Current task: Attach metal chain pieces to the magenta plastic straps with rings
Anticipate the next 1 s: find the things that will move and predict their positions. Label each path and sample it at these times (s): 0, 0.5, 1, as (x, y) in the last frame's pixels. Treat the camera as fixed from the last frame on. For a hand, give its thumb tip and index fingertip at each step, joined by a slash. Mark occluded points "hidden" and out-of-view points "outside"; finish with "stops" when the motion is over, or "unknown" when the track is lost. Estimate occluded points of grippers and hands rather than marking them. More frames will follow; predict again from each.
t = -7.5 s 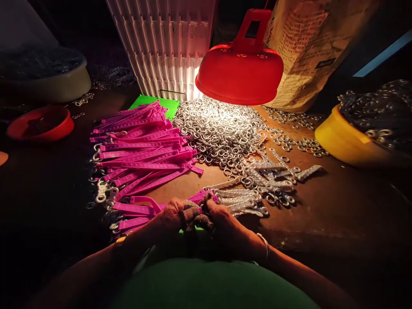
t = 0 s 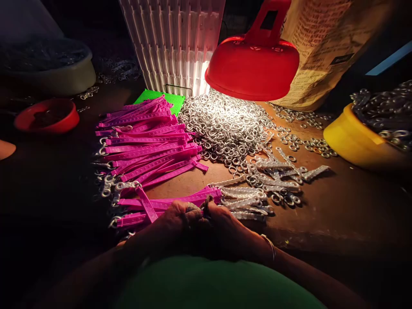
left hand: (206, 212)/(195, 226) (197, 202)/(188, 212) (161, 193)/(165, 192)
right hand: (202, 219)/(205, 223) (206, 215)/(210, 215) (238, 186)/(235, 182)

